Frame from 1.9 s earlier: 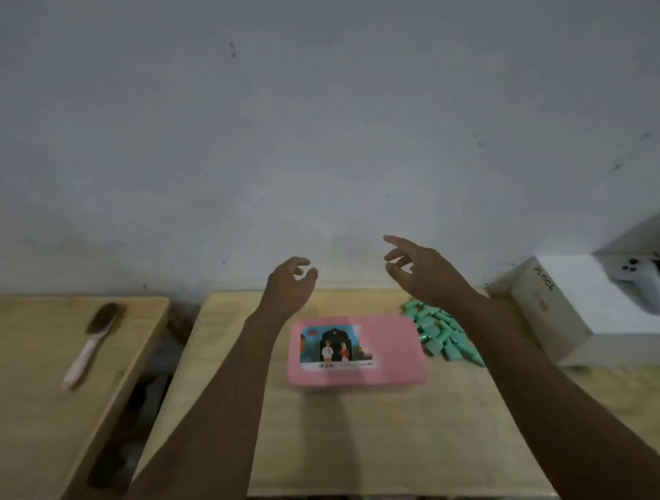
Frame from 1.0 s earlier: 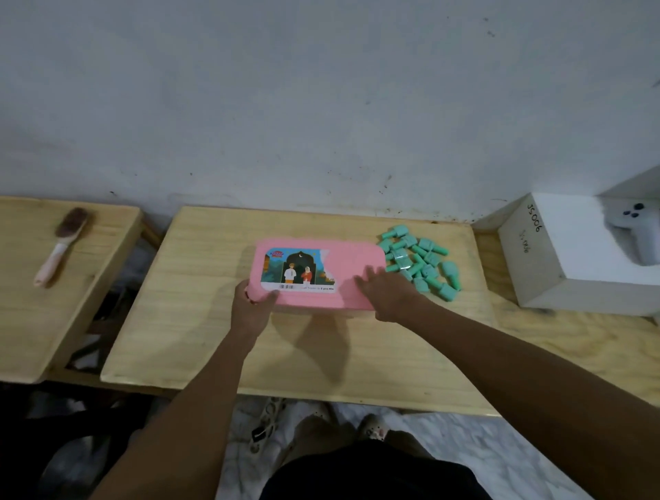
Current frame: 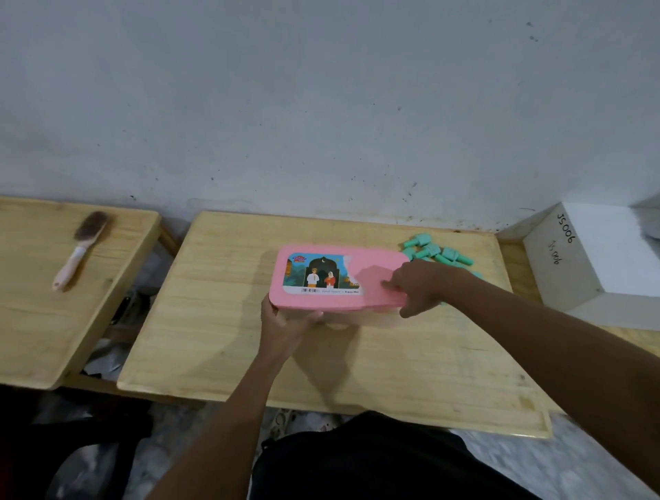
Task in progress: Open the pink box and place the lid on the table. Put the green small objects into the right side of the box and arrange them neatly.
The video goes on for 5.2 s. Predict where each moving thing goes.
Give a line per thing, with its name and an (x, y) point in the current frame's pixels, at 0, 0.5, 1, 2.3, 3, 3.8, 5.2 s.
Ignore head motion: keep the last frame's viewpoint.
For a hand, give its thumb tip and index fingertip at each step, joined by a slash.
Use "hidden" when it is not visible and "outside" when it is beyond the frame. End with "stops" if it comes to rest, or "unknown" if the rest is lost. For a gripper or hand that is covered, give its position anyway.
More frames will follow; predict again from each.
pink box lid with picture label: (340, 278) (341, 280) (342, 273) (243, 230) (241, 309) (228, 307) (228, 307)
left hand: (319, 316)/(286, 293) (331, 315)/(284, 293) (332, 313)/(280, 291) (208, 248)/(214, 226) (205, 304)/(204, 306) (265, 283)/(251, 282) (434, 284)/(437, 281)
right hand: (395, 308)/(379, 276) (397, 312)/(381, 282) (402, 298)/(381, 274) (303, 305)/(315, 266) (330, 309)/(320, 310) (337, 287)/(348, 270) (484, 325)/(482, 314)

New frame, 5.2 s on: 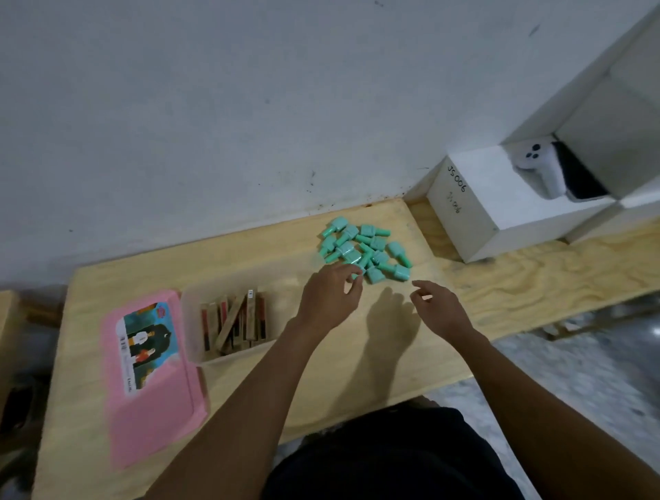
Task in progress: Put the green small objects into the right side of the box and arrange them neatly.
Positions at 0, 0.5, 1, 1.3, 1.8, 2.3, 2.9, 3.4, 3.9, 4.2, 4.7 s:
small green bottle: hidden hidden hidden (359, 250) (302, 270) (279, 287) (285, 276) (291, 272) stops
small green bottle: (397, 271) (396, 271) (395, 264) (402, 261) (351, 277) (313, 266) stops
left hand: (359, 276)/(361, 270) (363, 256)/(354, 255) (368, 256)/(359, 257) (364, 241)/(361, 245) (293, 254)/(293, 259) (270, 272)/(266, 273) (288, 272)/(284, 270) (295, 271)/(291, 266) (299, 269)/(293, 265) (300, 269)/(290, 268) (378, 266)/(370, 264)
right hand: (414, 294)/(410, 282) (399, 269)/(398, 257) (393, 264)/(393, 258) (395, 253)/(391, 255) (350, 259)/(336, 266) (314, 259)/(316, 250) (317, 273)/(316, 263) (317, 272)/(317, 260) (317, 267)/(318, 258) (363, 263)/(365, 258) (409, 268)/(408, 269)

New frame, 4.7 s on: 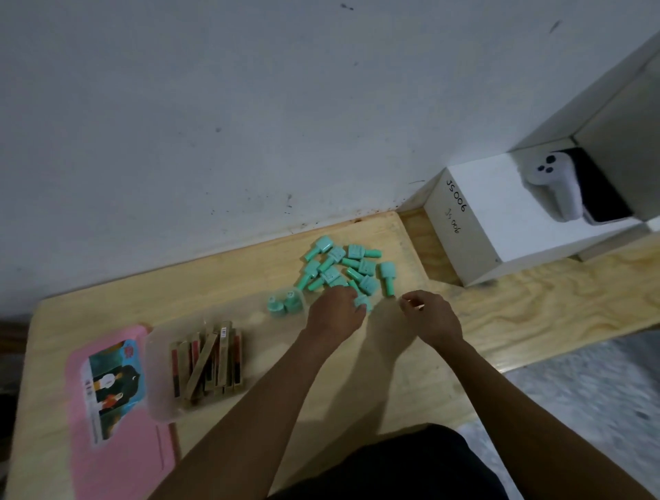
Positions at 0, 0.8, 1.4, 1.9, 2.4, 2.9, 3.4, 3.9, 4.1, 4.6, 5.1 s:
small green bottle: (363, 302) (362, 291) (331, 291) (261, 317) (270, 318) (274, 316) stops
small green bottle: (388, 275) (393, 276) (366, 283) (287, 309) (287, 312) stops
left hand: (364, 301)/(356, 296) (367, 298)/(358, 300) (335, 299)/(331, 294) (268, 319)/(260, 315) (273, 323)/(268, 312) (277, 322)/(273, 311) (281, 320)/(274, 308) (278, 320)/(268, 308) (312, 305)/(308, 293) (328, 288)/(325, 291) (336, 283)/(330, 280)
right hand: (401, 299)/(400, 298) (404, 279)/(400, 291) (383, 280)/(376, 291) (293, 305)/(310, 317) (285, 308)/(299, 300) (290, 307)/(296, 295) (292, 306)/(298, 298) (361, 302)/(369, 303) (399, 300)/(405, 291) (372, 279)/(374, 278) (369, 284)/(369, 274)

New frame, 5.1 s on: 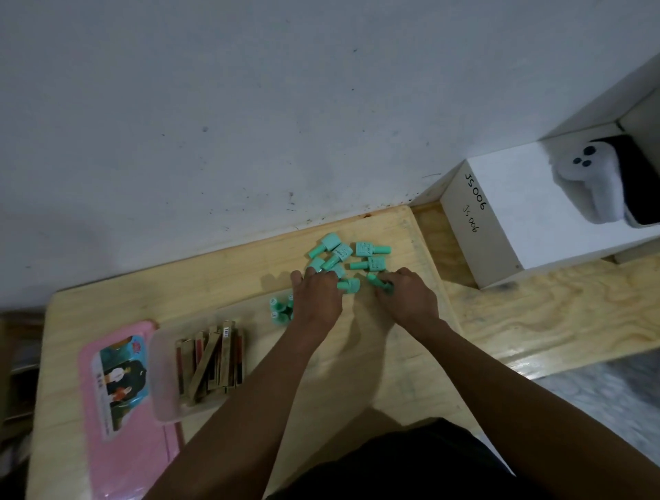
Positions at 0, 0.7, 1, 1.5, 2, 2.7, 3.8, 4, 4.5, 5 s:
small green bottle: (349, 286) (271, 314) (256, 335) (272, 336) (278, 329) (281, 326) hidden hidden (279, 330) (279, 330)
small green bottle: (381, 282) (326, 312) (295, 323) (298, 323) (299, 324) (299, 326) hidden hidden (299, 324) (299, 324)
small green bottle: (337, 271) (337, 271) (337, 271) (337, 271) (337, 271) (337, 271) (336, 274) (336, 275) (310, 276) (264, 334)
small green bottle: (372, 264) (372, 264) (372, 264) (372, 264) (372, 264) (372, 264) (363, 274) (367, 276) (344, 299) (306, 329)
left hand: (341, 285)/(336, 280) (263, 307)/(263, 297) (249, 329)/(247, 316) (271, 336)/(271, 323) (279, 334)/(279, 318) (284, 330)/(281, 317) (322, 280)/(317, 274) (323, 277)/(318, 272) (300, 280)/(298, 274) (252, 336)/(246, 323)
right hand: (377, 286)/(377, 274) (324, 314)/(331, 298) (298, 328)/(302, 311) (297, 325)/(300, 310) (299, 325)/(301, 308) (304, 321)/(310, 307) (366, 274)/(368, 266) (366, 278)/(369, 271) (347, 290)/(348, 298) (298, 334)/(306, 323)

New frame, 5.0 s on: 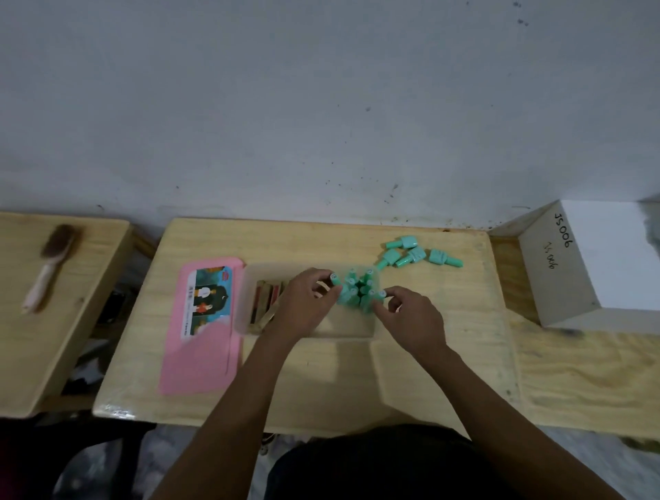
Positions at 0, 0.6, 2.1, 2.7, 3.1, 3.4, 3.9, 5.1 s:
small green bottle: (344, 290) (348, 308) (353, 304) hidden hidden hidden hidden hidden
small green bottle: (414, 256) (414, 256) (414, 256) (414, 256) (416, 255) (415, 257) (430, 249) (347, 286)
small green bottle: (441, 258) (441, 258) (441, 258) (441, 258) (442, 258) (442, 256) (460, 263) (384, 310)
left hand: (339, 284)/(335, 274) (351, 312)/(353, 307) (358, 307)/(355, 295) (416, 268)/(411, 252) (412, 261)/(405, 246) (409, 257)/(403, 249) (427, 247)/(419, 245) (344, 283)/(343, 273)
right hand: (374, 298)/(380, 294) (363, 303)/(372, 295) (386, 295)/(397, 292) (460, 277)/(466, 274) (453, 266)/(453, 257) (453, 264)/(453, 258) (472, 266)/(471, 263) (386, 309)/(381, 294)

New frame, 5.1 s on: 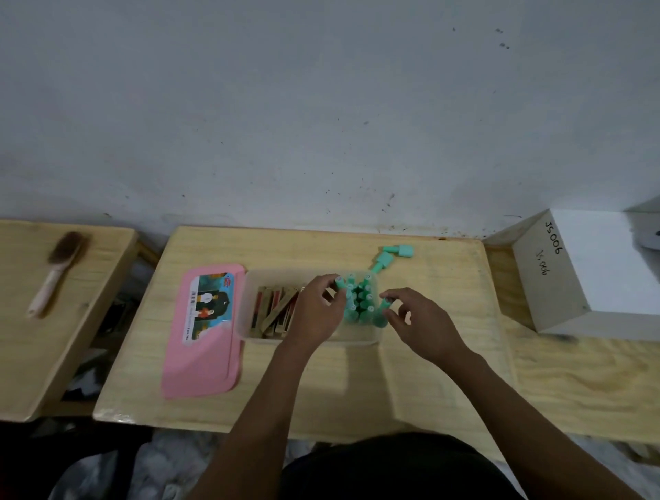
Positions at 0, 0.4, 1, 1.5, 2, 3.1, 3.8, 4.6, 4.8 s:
small green bottle: (345, 290) (341, 301) (346, 316) (350, 322) stops
small green bottle: (382, 312) (367, 319) stops
small green bottle: (401, 250) (401, 250) (401, 250) (401, 250) (401, 250) (401, 250) (393, 253) (412, 269) (401, 279)
left hand: (343, 286)/(342, 277) (341, 297)/(341, 288) (346, 317)/(349, 308) (350, 325)/(356, 314) (352, 323)/(355, 309) (387, 261)/(379, 260) (373, 262)/(369, 259) (380, 246)/(373, 253) (370, 252)/(361, 265)
right hand: (384, 312)/(379, 297) (371, 316)/(366, 304) (372, 317)/(366, 311) (371, 318)/(371, 308) (372, 318)/(370, 308) (424, 292)/(432, 268) (405, 252)/(401, 243) (411, 262)/(405, 263) (403, 273)/(399, 273)

